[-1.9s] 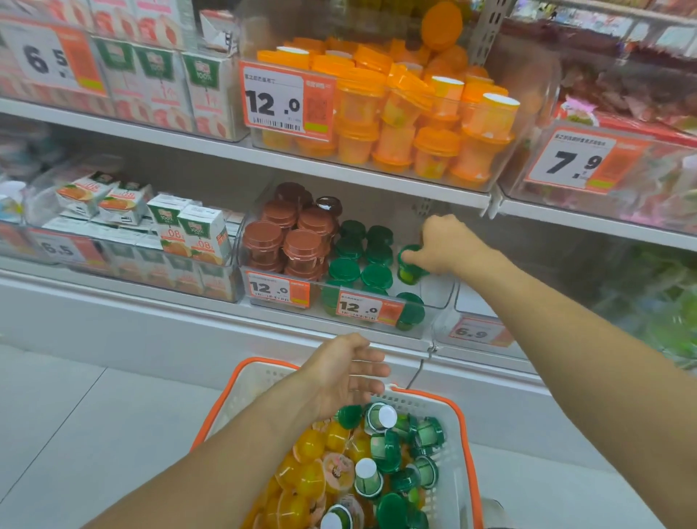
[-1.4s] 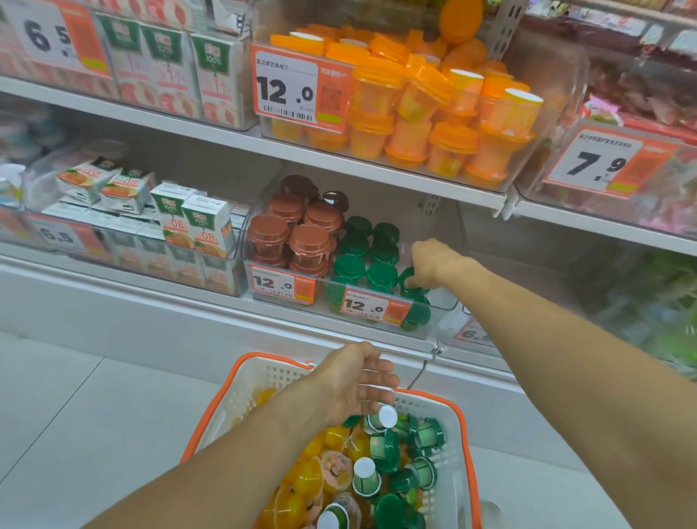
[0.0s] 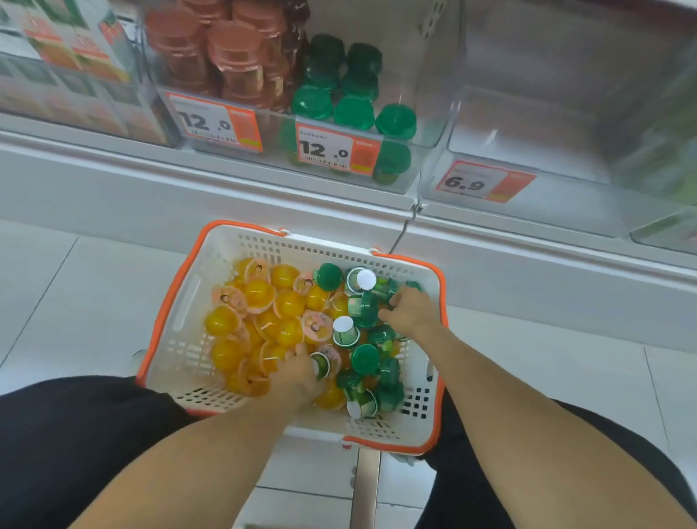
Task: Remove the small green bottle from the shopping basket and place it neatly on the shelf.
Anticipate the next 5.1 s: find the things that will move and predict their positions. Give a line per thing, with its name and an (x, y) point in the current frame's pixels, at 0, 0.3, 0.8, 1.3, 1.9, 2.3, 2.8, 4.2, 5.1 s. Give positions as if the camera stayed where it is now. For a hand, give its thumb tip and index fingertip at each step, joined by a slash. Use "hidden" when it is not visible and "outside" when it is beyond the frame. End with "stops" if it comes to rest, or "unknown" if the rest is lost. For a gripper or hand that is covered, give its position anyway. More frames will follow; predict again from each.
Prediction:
small green bottle: (364, 309) (363, 307) (359, 308) (344, 189) (332, 156) (329, 131) (391, 57) hidden (400, 95)
small green bottle: (319, 364) (320, 360) (284, 313) (273, 238) (274, 217) (261, 193) (290, 187) (299, 125) (397, 39)
left hand: (324, 379)/(303, 352) (318, 363)/(304, 354) (286, 294)/(312, 309) (308, 189)/(339, 240) (314, 147)/(332, 185) (319, 122)/(325, 174) (305, 153)/(322, 168) (290, 112)/(329, 153) (284, 129)/(330, 174)
right hand: (382, 312)/(390, 315) (357, 302)/(372, 303) (342, 320)/(363, 305) (362, 230)/(358, 169) (364, 140)/(348, 133) (343, 108)/(337, 105) (396, 65)/(401, 22) (301, 90)/(329, 120) (402, 49)/(415, 10)

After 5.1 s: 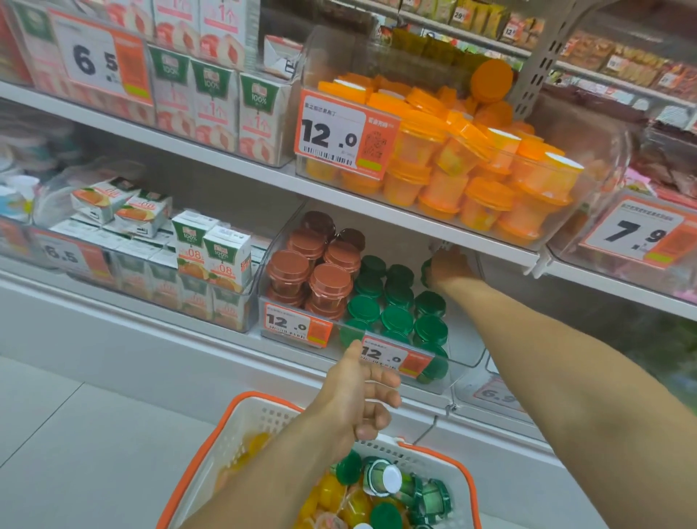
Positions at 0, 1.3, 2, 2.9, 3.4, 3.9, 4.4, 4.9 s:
small green bottle: (430, 272) (431, 287) stops
small green bottle: outside outside outside (404, 429) (428, 421) (417, 411) (394, 276) (380, 255)
small green bottle: hidden outside outside (358, 470) (365, 469) (381, 456) (348, 385) (349, 366)
left hand: (357, 342)/(393, 384) outside outside (403, 412)/(400, 424) (404, 402)/(406, 447) (415, 398)/(403, 404) (342, 360)/(364, 371) (338, 350)/(364, 359)
right hand: (432, 275)/(439, 251) outside outside/(359, 515) (443, 406)/(426, 387) (460, 427)/(425, 382) (438, 401)/(418, 383) (399, 266)/(406, 263) (376, 250)/(383, 245)

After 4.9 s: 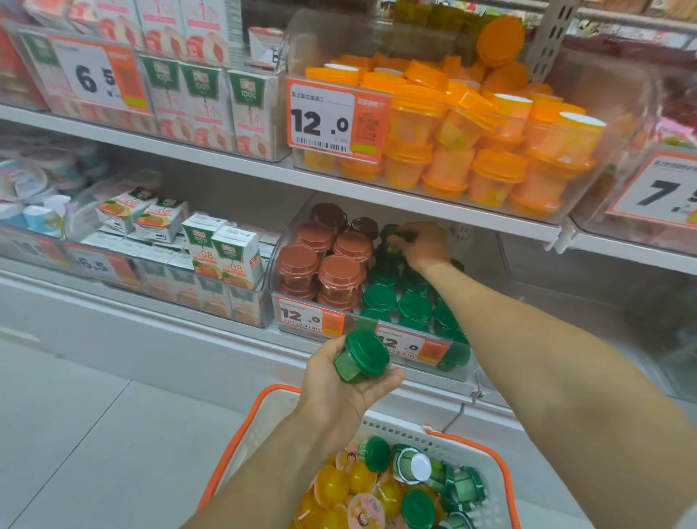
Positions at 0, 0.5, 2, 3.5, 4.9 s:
small green bottle: (362, 357) (369, 360) (406, 333) (422, 248) (423, 248)
left hand: (351, 341)/(379, 349) (362, 344)/(389, 354) (409, 336)/(396, 334) (373, 356)/(406, 391) outside
right hand: (389, 237)/(397, 231) (389, 244)/(394, 231) (433, 334)/(411, 312) (422, 235)/(427, 235) outside

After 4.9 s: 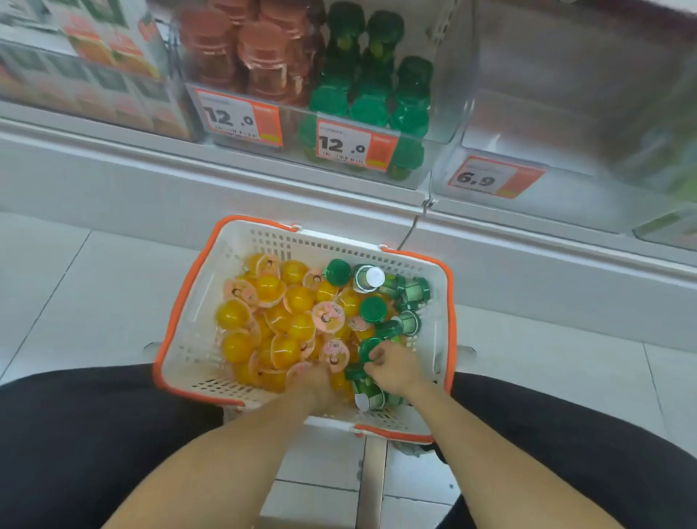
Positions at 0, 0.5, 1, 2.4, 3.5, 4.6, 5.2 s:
small green bottle: (371, 350) (375, 351) (369, 343) (384, 152) (418, 40) (423, 47) (423, 47)
small green bottle: (357, 377) (358, 368) (339, 353) (345, 212) (334, 188) (334, 129) (337, 14)
left hand: (337, 380)/(322, 366) (368, 376)/(355, 363) (333, 351)/(336, 353) (377, 130)/(395, 196) (342, 148)/(362, 173) (372, 141)/(323, 97) (342, 174)/(335, 174)
right hand: (367, 364)/(370, 356) (368, 358)/(390, 335) (354, 343)/(374, 335) (409, 136)/(395, 143) (425, 48)/(433, 26) (349, 92)/(351, 106) (341, 6)/(355, 12)

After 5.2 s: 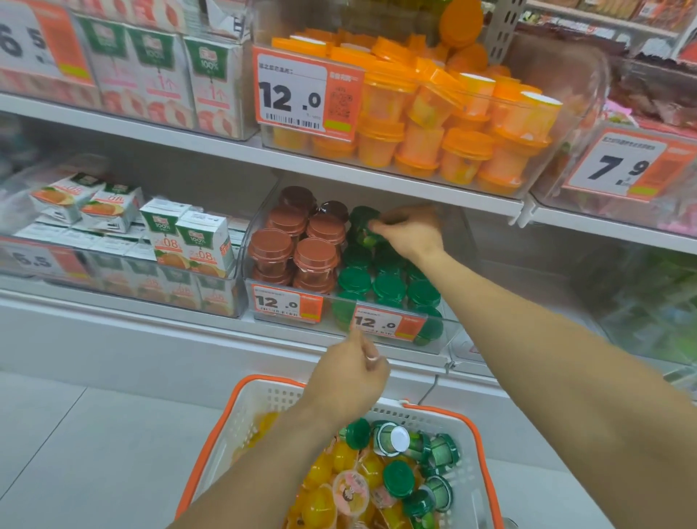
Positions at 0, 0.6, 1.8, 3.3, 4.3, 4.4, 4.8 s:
small green bottle: (366, 226) (360, 247) stops
small green bottle: (418, 503) (418, 503) (426, 504) (420, 391) (398, 250) stops
small green bottle: hidden hidden outside (369, 411) (359, 353) stops
left hand: (382, 354)/(374, 353) (384, 391)/(368, 392) outside (430, 372)/(422, 398) (369, 320)/(384, 337) stops
right hand: (369, 220)/(377, 221) (349, 235)/(359, 238) (451, 511)/(469, 525) (440, 361)/(430, 404) (397, 233)/(410, 248) (394, 242)/(405, 252) (390, 242)/(397, 235)

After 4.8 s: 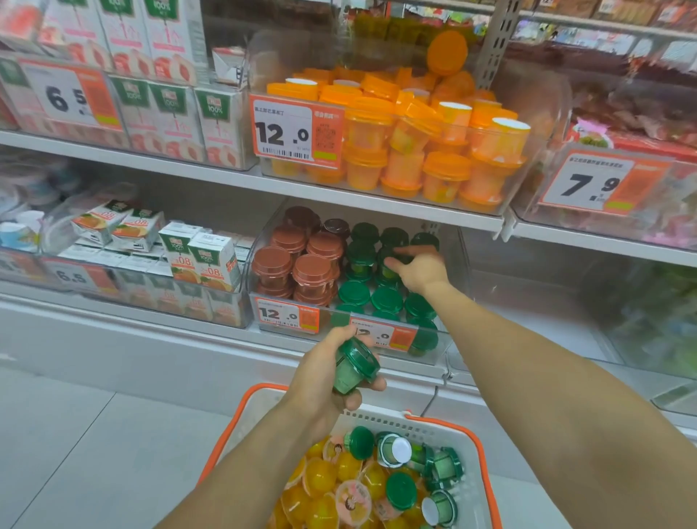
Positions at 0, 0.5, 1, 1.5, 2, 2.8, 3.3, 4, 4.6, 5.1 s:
small green bottle: (355, 365) (367, 352) (395, 352) (418, 278) (419, 269) (425, 271) stops
small green bottle: (359, 442) (359, 442) (359, 442) (359, 442) (359, 442) (359, 442) (364, 435) (306, 424) (303, 467) (346, 467)
small green bottle: (394, 450) (394, 450) (394, 450) (394, 450) (394, 450) (394, 450) (394, 450) (394, 450) (351, 436) (390, 420)
left hand: (356, 329)/(374, 345) (373, 326)/(386, 336) (395, 345)/(390, 351) (385, 335)/(399, 357) (391, 359)/(403, 386) (363, 510)/(347, 491) (376, 438)/(354, 424) (304, 408)/(318, 416) (340, 417)/(330, 467) (390, 409)/(393, 444)
right hand: (386, 256)/(394, 249) (381, 306)/(372, 309) (398, 323)/(415, 362) (415, 285)/(416, 250) (430, 273)/(422, 256) (426, 496)/(423, 482) (415, 483)/(420, 463) (372, 510)/(366, 477) (351, 428)/(353, 429) (377, 374)/(372, 415)

